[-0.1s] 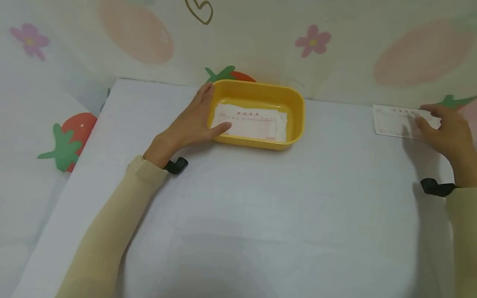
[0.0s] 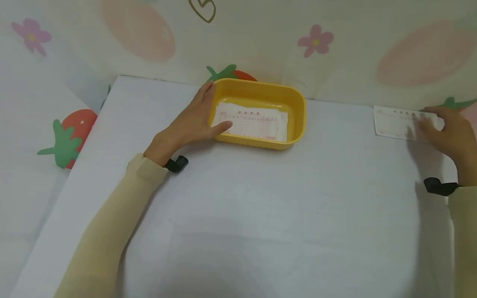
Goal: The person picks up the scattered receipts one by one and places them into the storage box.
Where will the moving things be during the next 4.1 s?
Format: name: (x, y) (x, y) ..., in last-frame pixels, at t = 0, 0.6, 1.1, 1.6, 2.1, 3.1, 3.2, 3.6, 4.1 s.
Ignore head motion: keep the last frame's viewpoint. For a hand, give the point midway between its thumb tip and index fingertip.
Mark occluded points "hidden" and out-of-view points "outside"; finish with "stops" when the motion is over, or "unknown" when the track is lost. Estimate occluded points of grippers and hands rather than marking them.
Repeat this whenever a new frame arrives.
white paper receipt with red print: (405, 123) (405, 123) (405, 123) (404, 123) (406, 124) (406, 132) (403, 135) (377, 138) (365, 135)
right hand: (409, 115) (405, 122) (405, 120) (405, 121) (413, 125) (418, 137) (415, 137) (396, 137) (381, 134)

